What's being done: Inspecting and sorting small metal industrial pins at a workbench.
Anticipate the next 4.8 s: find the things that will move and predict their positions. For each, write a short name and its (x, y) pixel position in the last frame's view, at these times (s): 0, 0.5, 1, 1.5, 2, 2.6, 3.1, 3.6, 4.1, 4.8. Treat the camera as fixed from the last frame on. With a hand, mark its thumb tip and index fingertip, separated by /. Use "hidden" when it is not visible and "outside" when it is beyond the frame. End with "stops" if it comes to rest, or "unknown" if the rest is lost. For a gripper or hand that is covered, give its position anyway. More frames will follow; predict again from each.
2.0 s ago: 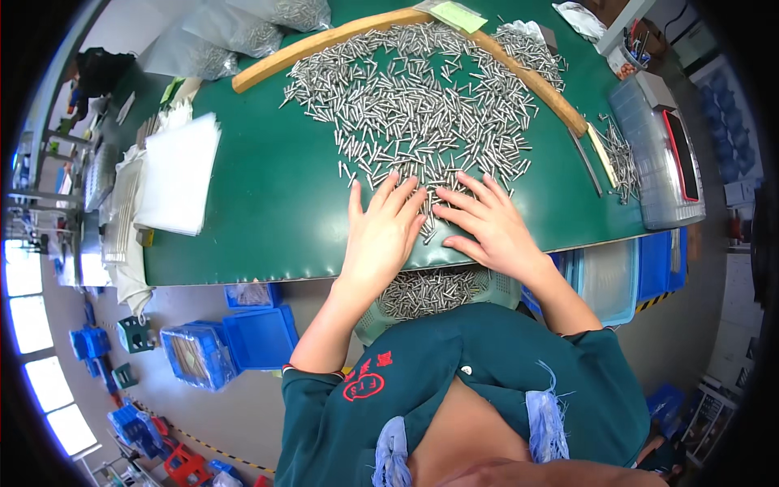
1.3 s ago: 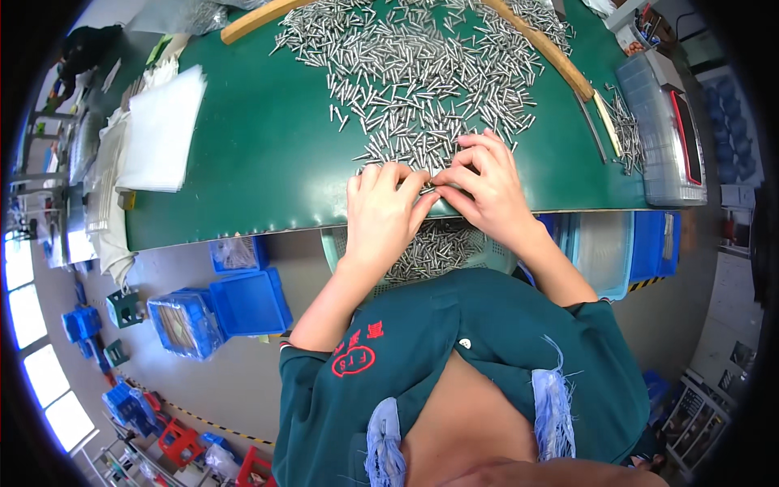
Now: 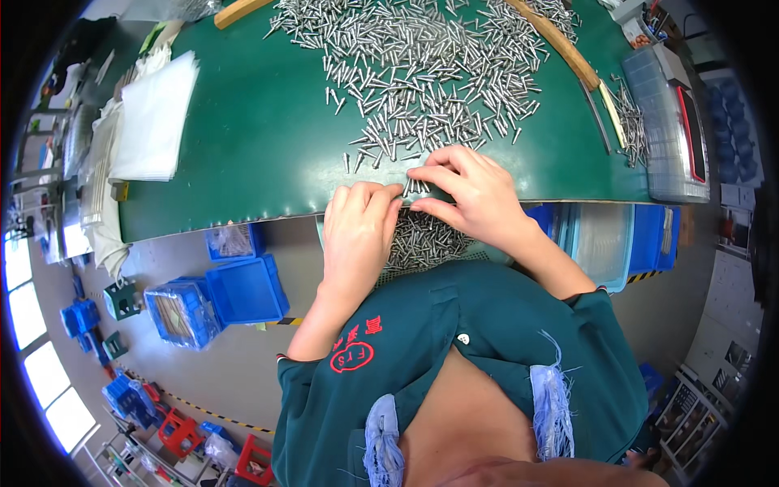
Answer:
small bunch of metal pins: (415, 187) (432, 203) (429, 222) (424, 220) (424, 220) (437, 224) hidden hidden hidden hidden
left hand: (398, 206)/(397, 189) (411, 207)/(432, 212) (431, 222)/(443, 217) (427, 225)/(434, 220) (426, 226)/(429, 217) (419, 241)/(414, 188) (371, 184)/(367, 163) (394, 188)/(397, 171) (382, 152)/(384, 138) (398, 193)/(395, 179)
right hand: (422, 202)/(420, 176) (432, 215)/(433, 194) (438, 227)/(426, 203) (440, 228)/(428, 211) (438, 229)/(428, 213) (444, 205)/(430, 208) (437, 185)/(429, 173) (427, 162)/(426, 151) (433, 167)/(439, 159) (423, 190)/(419, 165)

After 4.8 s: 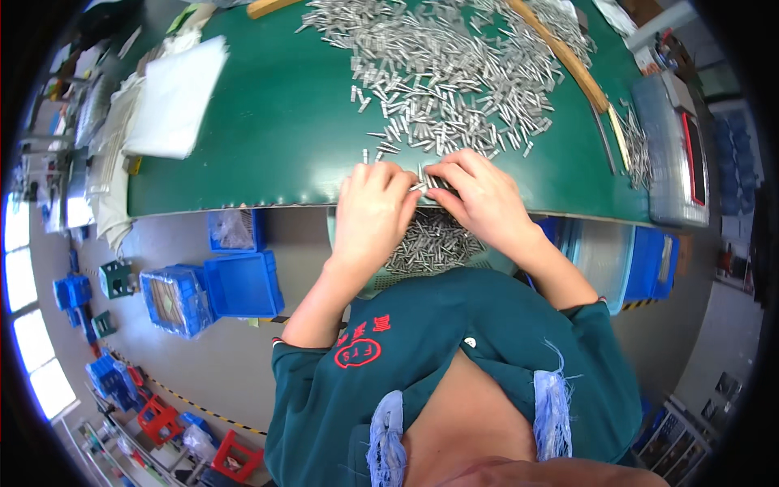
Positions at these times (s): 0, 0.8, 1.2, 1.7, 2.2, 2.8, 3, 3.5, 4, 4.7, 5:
small bunch of metal pins: (427, 181) (439, 182) (447, 184) (451, 217) (453, 223) (444, 219) (443, 220) (423, 222) (425, 225) stops
left hand: (412, 195)/(411, 181) (423, 203)/(421, 188) (432, 210)/(452, 213) (450, 209)/(467, 215) (459, 231)/(471, 234) (449, 226)/(464, 219) (451, 226)/(464, 222) (434, 225)/(442, 223) (435, 230)/(443, 229) stops
right hand: (436, 195)/(436, 170) (435, 191)/(436, 168) (447, 191)/(446, 172) (457, 225)/(444, 203) (455, 232)/(446, 212) (452, 224)/(445, 212) (452, 226)/(444, 211) (441, 228)/(433, 210) (445, 233)/(437, 215) stops

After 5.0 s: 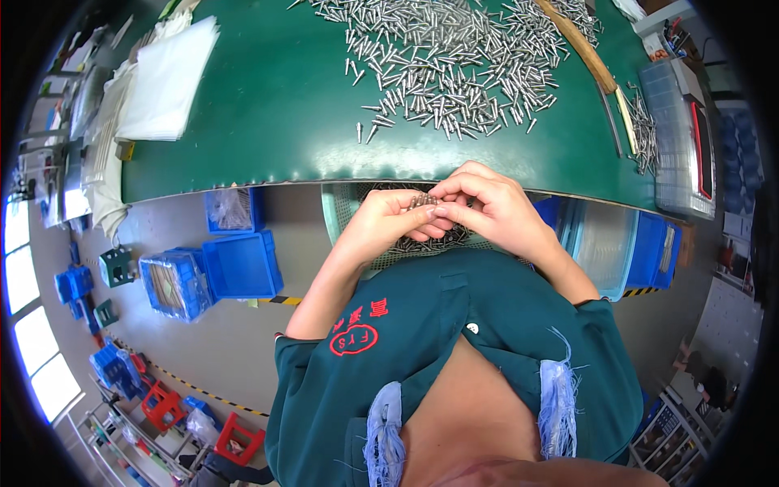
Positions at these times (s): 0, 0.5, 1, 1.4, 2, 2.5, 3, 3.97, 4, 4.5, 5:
small bunch of metal pins: (425, 202) (425, 212) (427, 210) (427, 210) (421, 212) (393, 171) (390, 171) (419, 198) (418, 198) (422, 199) (436, 209)
single metal pin: hidden hidden hidden hidden (427, 206) (541, 49) hidden hidden hidden hidden hidden
left hand: (434, 207)/(443, 210) (439, 217)/(446, 217) (441, 217)/(446, 223) (439, 217)/(445, 227) (438, 221)/(445, 220) (404, 173)/(415, 167) (399, 174)/(409, 168) (427, 201)/(436, 203) (428, 202)/(437, 204) (432, 207)/(441, 210) (417, 218)/(429, 214)
right hand: (442, 210)/(438, 195) (437, 213)/(430, 201) (436, 219)/(426, 202) (437, 215)/(421, 188) (438, 209)/(435, 201) (553, 43)/(542, 41) (601, 14)/(597, 8) (430, 207)/(423, 191) (430, 208)/(423, 192) (433, 202)/(426, 190) (440, 187)/(429, 199)

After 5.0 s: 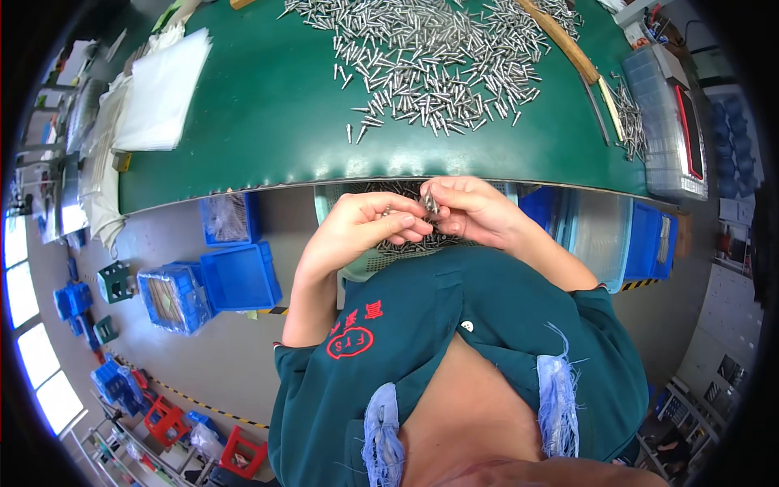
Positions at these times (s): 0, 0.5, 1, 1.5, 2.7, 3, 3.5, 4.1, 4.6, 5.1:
small bunch of metal pins: (428, 206) (424, 218) (401, 212) (406, 205) hidden hidden hidden hidden hidden hidden
small bunch of metal pins: hidden hidden hidden hidden hidden (432, 138) (438, 142) (444, 146) (436, 157) (425, 155)
left hand: (410, 215)/(422, 211) (400, 205)/(410, 202) (419, 215)/(427, 212) (421, 211)/(431, 217) (399, 133)/(387, 121) (424, 144)/(420, 136) (433, 151)/(439, 129) (434, 151)/(428, 141) (428, 166)/(425, 153) (415, 170)/(409, 157)
right hand: (431, 184)/(421, 196) (431, 209)/(421, 215) (416, 209)/(412, 203) (417, 200)/(408, 196) (422, 146)/(418, 119) (441, 145)/(443, 134) (454, 146)/(458, 141) (450, 155)/(455, 145) (445, 161)/(446, 148) (440, 167)/(443, 154)

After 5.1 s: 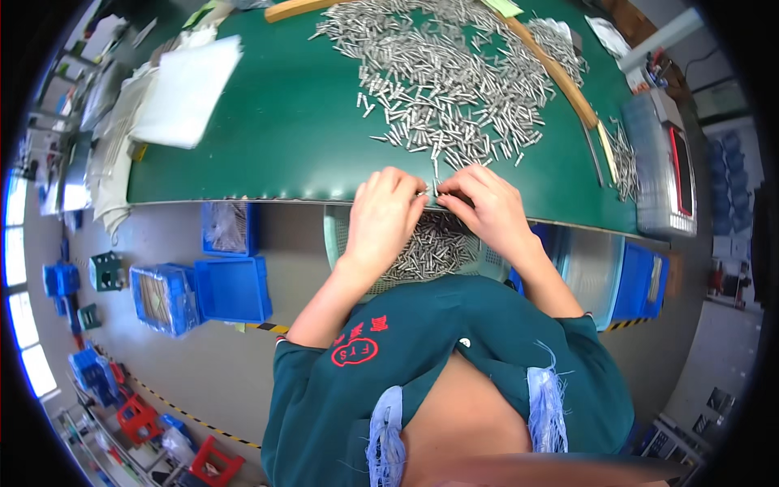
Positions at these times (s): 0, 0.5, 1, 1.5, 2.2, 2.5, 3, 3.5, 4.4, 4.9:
small bunch of metal pins: (432, 190) (433, 194) (445, 194) (443, 216) (442, 222) (441, 222) (441, 224) (430, 237) hidden hidden
left hand: (421, 202)/(417, 190) (420, 202)/(416, 189) (419, 224)/(426, 217) (442, 220)/(455, 229) (440, 225)/(454, 230) (439, 224)/(452, 230) (439, 227)/(451, 233) (439, 247)/(443, 238) (401, 217)/(409, 207) (360, 211)/(366, 207)
right hand: (445, 201)/(449, 190) (442, 205)/(441, 185) (447, 202)/(447, 189) (456, 227)/(447, 206) (453, 229)/(451, 218) (450, 229)/(450, 217) (451, 231)/(440, 209) (443, 233)/(439, 227) (447, 243)/(439, 229) (473, 193)/(473, 187)

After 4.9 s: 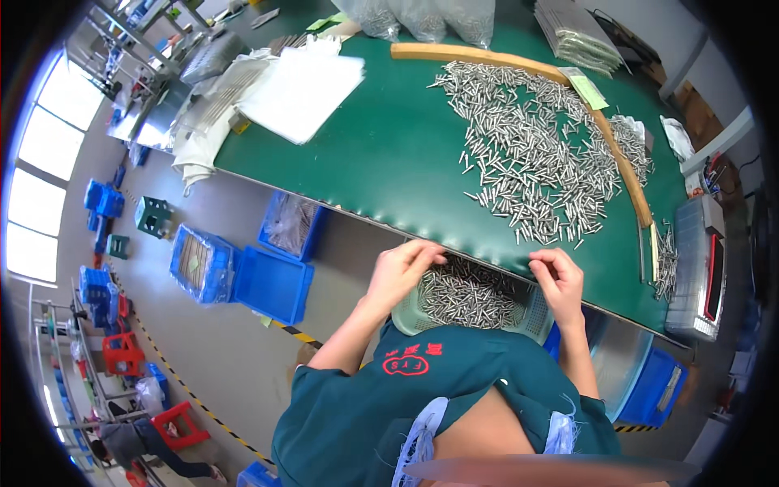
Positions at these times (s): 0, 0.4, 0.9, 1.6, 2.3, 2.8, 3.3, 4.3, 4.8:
pale green plastic basket of pins: (470, 297) (470, 297) (470, 297) (470, 297) (471, 304) (471, 304) (475, 300) (489, 292) (489, 292)
left hand: (432, 251)/(437, 249) (412, 260)/(408, 248) (413, 271)/(412, 247) (423, 267)/(422, 246) (404, 282)/(409, 263) (401, 287)/(407, 266) (410, 279)/(414, 259) (504, 255)/(507, 237) (492, 246)/(504, 237)
right hand: (532, 263)/(533, 257) (533, 294)/(530, 293) (551, 279)/(553, 275) (542, 292)/(544, 282) (534, 305)/(536, 286) (530, 312)/(533, 291) (533, 313)/(534, 300) (532, 263)/(537, 253) (525, 260)/(532, 252)

